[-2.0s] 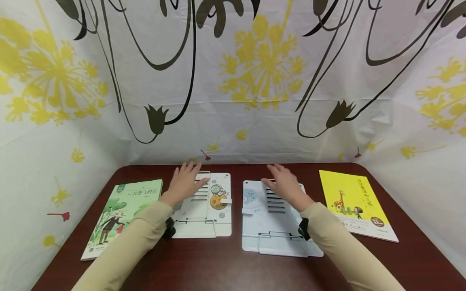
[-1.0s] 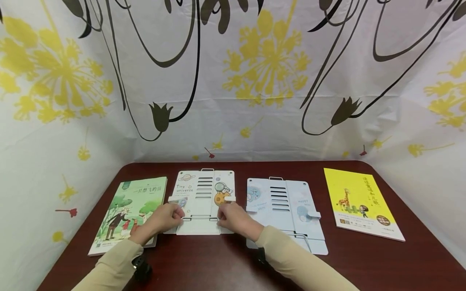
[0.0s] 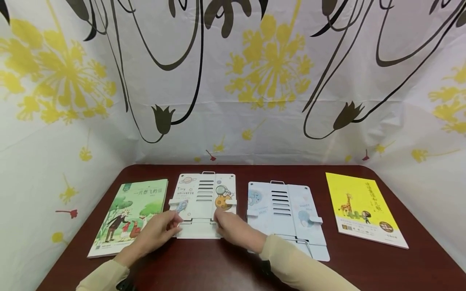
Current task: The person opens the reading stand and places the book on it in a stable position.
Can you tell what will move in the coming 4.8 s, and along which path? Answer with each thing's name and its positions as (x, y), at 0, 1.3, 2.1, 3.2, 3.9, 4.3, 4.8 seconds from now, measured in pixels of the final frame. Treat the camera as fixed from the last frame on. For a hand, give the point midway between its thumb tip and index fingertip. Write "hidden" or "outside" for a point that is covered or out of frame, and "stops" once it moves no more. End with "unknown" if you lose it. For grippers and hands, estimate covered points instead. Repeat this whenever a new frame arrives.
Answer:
left hand: (185, 226) (178, 195) (178, 191) (178, 189) (175, 186) stops
right hand: (221, 225) (241, 194) (240, 195) (239, 192) stops

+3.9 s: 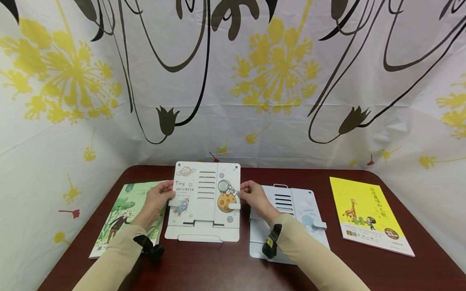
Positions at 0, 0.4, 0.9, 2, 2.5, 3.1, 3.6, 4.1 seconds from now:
white book stand with astronaut print: (205, 200) (205, 199) (205, 200) (204, 201) (204, 201) (204, 203) (201, 207) (200, 214)
left hand: (178, 188) (177, 188) (176, 188) (211, 161) (220, 165) (222, 167) (218, 176) (213, 186)
right hand: (243, 191) (243, 191) (244, 192) (244, 194) (244, 195) (245, 195) (250, 183) (244, 183)

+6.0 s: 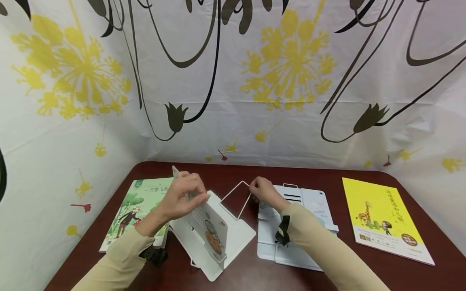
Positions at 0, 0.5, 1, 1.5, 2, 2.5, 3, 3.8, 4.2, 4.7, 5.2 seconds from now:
white book stand with astronaut print: (205, 223) (204, 226) (202, 230) (201, 232) (202, 232) (205, 233) (208, 233) (208, 234) (208, 234) (209, 232) (208, 228)
left hand: (210, 198) (208, 198) (207, 200) (209, 201) (216, 204) (222, 208) (230, 210) (233, 210) (233, 210) (236, 190) (213, 182)
right hand: (256, 189) (258, 196) (245, 225) (237, 234) (236, 241) (233, 246) (232, 247) (234, 247) (233, 247) (222, 270) (213, 261)

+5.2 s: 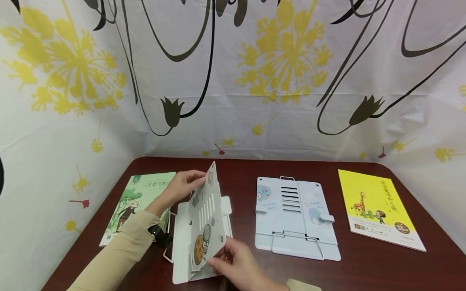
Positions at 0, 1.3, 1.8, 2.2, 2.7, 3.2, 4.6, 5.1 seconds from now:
white book stand with astronaut print: (206, 221) (205, 184) (205, 184) (205, 184) (205, 207) stops
green picture book: (140, 205) (140, 205) (140, 205) (140, 205) (140, 205) (140, 205) (127, 199) (171, 163)
left hand: (211, 177) (179, 173) (179, 173) (179, 173) (165, 173) (119, 196) (100, 200) (149, 166)
right hand: (211, 253) (246, 172) (246, 171) (246, 171) (238, 173) (174, 229) (163, 220) (212, 179)

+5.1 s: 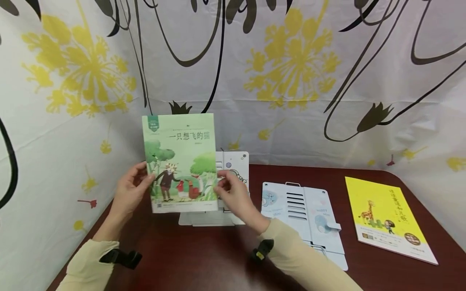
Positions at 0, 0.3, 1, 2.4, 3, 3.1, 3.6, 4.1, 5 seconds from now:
green picture book: (182, 164) (198, 156) (210, 156) (212, 171) (212, 169) (211, 168) (209, 166) (209, 167) (210, 178)
left hand: (156, 168) (174, 162) (186, 161) (191, 176) (189, 172) (188, 172) (186, 169) (185, 171) (188, 181)
right hand: (218, 182) (234, 173) (243, 172) (245, 181) (244, 180) (244, 180) (241, 178) (241, 179) (242, 188)

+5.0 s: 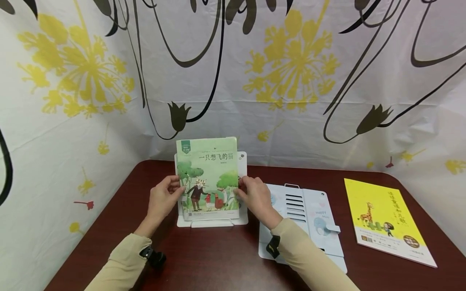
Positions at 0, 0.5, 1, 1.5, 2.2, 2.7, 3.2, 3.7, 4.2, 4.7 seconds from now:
left hand: (187, 183) (188, 187) (194, 177) (242, 191) (279, 241) (283, 248) stops
right hand: (240, 190) (241, 192) (269, 181) (315, 195) (330, 249) (327, 255) (326, 254) (327, 254) (328, 256) (330, 261)

